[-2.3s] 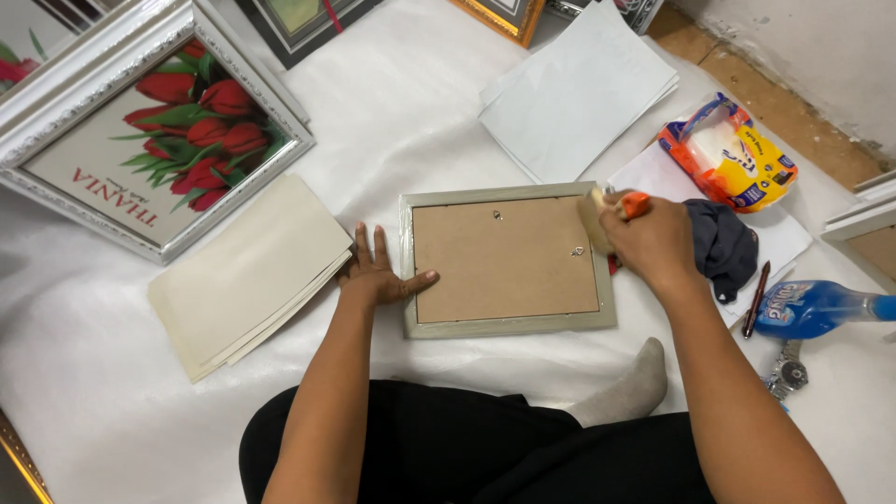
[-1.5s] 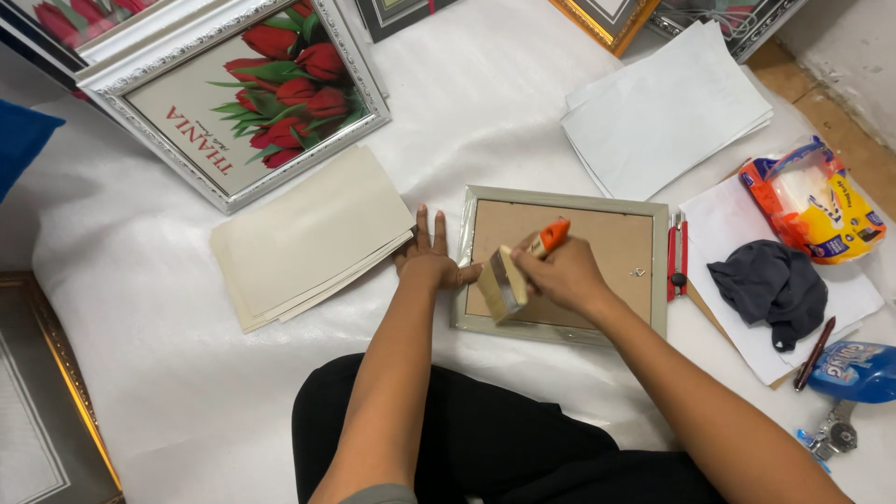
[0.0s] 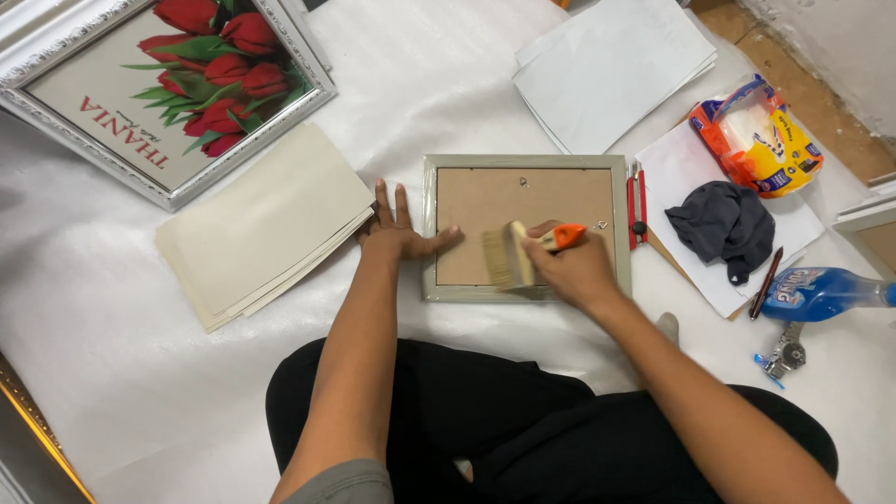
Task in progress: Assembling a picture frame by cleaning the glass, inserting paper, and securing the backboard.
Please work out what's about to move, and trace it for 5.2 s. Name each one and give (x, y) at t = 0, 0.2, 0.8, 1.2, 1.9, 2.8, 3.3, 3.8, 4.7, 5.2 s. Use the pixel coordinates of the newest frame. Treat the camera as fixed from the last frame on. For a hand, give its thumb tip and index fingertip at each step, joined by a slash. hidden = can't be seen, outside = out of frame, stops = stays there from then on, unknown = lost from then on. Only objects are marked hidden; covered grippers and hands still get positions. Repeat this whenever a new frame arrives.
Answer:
paintbrush with orange-tipped handle: (529, 249) (622, 231) (649, 224) (645, 218) (481, 245) (617, 177) (497, 260) (662, 209) (688, 303) (688, 303)
left hand: (457, 227)/(399, 188) (460, 241)/(396, 184) (457, 245)/(393, 189) (456, 243)/(393, 187) (458, 233)/(394, 183) (459, 228)/(395, 181) (458, 233)/(395, 185) (457, 232)/(392, 184) (451, 228)/(389, 180) (452, 227)/(389, 181)
right hand: (529, 247)/(530, 234) (632, 225)/(633, 225) (654, 208)/(662, 219) (645, 202)/(653, 215) (485, 242)/(480, 234) (629, 177)/(620, 166) (511, 268)/(499, 255) (664, 225)/(676, 216) (620, 229)/(618, 211) (645, 232)/(644, 226)

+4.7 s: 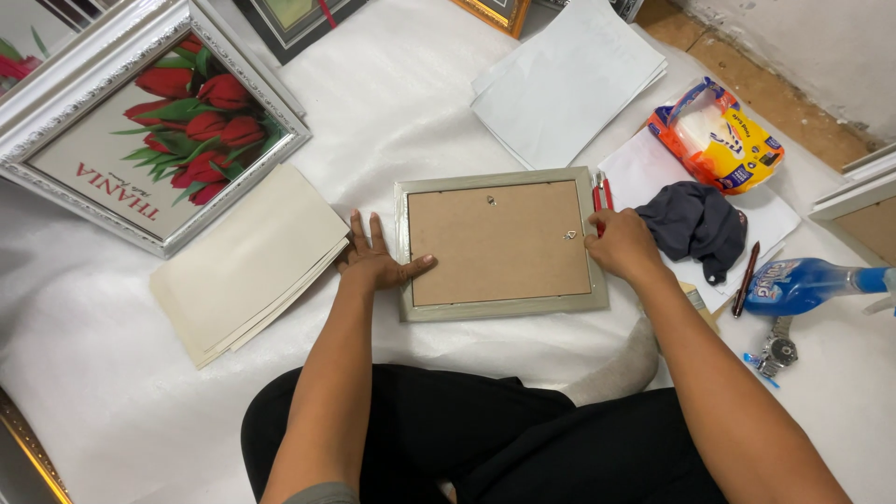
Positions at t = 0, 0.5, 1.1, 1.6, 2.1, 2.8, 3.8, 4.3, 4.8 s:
silver picture frame: (500, 244) (500, 244) (500, 244) (500, 244) (500, 244) (498, 211) (459, 220) (388, 216) (443, 239)
brown backboard: (498, 244) (498, 244) (498, 244) (498, 244) (498, 244) (477, 200) (435, 222) (378, 213) hidden
dark grey cloth: (696, 225) (696, 225) (696, 225) (696, 225) (696, 225) (696, 225) (540, 188) (569, 229) (562, 282)
left hand: (433, 256)/(372, 216) (433, 255)/(373, 217) (434, 257)/(373, 220) (436, 257)/(374, 219) (437, 253)/(377, 215) (603, 243)/(540, 192) (560, 252)/(500, 172) (401, 258)/(386, 228) (365, 274)/(370, 250)
right hand: (595, 240)/(593, 223) (622, 241)/(622, 235) (639, 252)/(664, 249) (613, 242)/(629, 250) (586, 256)/(615, 254) (659, 189)/(569, 229) (557, 201)/(541, 168) (579, 207)/(569, 195) (558, 288)/(557, 275)

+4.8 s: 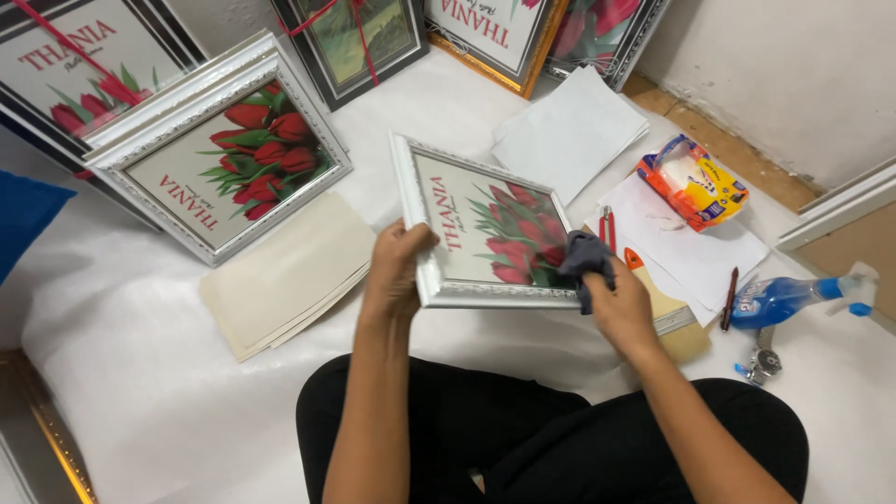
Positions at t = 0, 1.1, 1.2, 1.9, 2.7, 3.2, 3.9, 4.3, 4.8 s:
silver picture frame: (490, 228) (559, 237) (550, 229) (526, 229) (536, 229) (525, 219) (516, 225) (538, 198) (593, 202)
dark grey cloth: (588, 263) (526, 127) (577, 143) (539, 294) (597, 179) (683, 260) (686, 285) stops
left hand: (435, 242)/(437, 227) (503, 260)/(506, 222) (494, 255)/(501, 210) (476, 257)/(476, 207) (458, 245)/(464, 202) (443, 239)/(444, 201) (514, 261)/(473, 201) (505, 221)/(458, 192) (484, 229)/(481, 250)
right hand: (582, 274)/(581, 266) (508, 150)/(511, 121) (575, 149)/(578, 142) (523, 323)/(521, 284) (584, 186)/(585, 171) (684, 263)/(706, 219) (545, 280)/(549, 247) (583, 271)/(593, 245) (608, 252)/(609, 248)

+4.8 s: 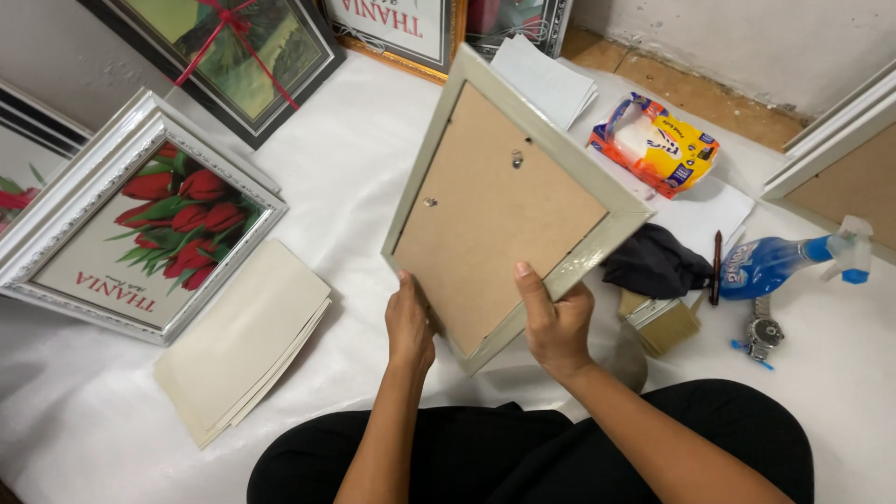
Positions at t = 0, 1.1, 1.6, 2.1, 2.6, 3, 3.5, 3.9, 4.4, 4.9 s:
silver picture frame: (507, 210) (462, 283) (453, 294) stops
brown backboard: (497, 217) (461, 283) (456, 292) stops
left hand: (400, 268)/(414, 283) (372, 284)/(367, 290) (368, 304)/(351, 286) (373, 320)/(367, 317) stops
right hand: (521, 274)/(525, 266) (548, 303)/(572, 302) (535, 265)/(532, 252) (540, 271)/(534, 268) (535, 275)/(536, 276) (536, 274)/(534, 278) (533, 275)/(536, 273) (533, 279)/(537, 276) (538, 278)/(543, 278) (533, 271)/(537, 255)

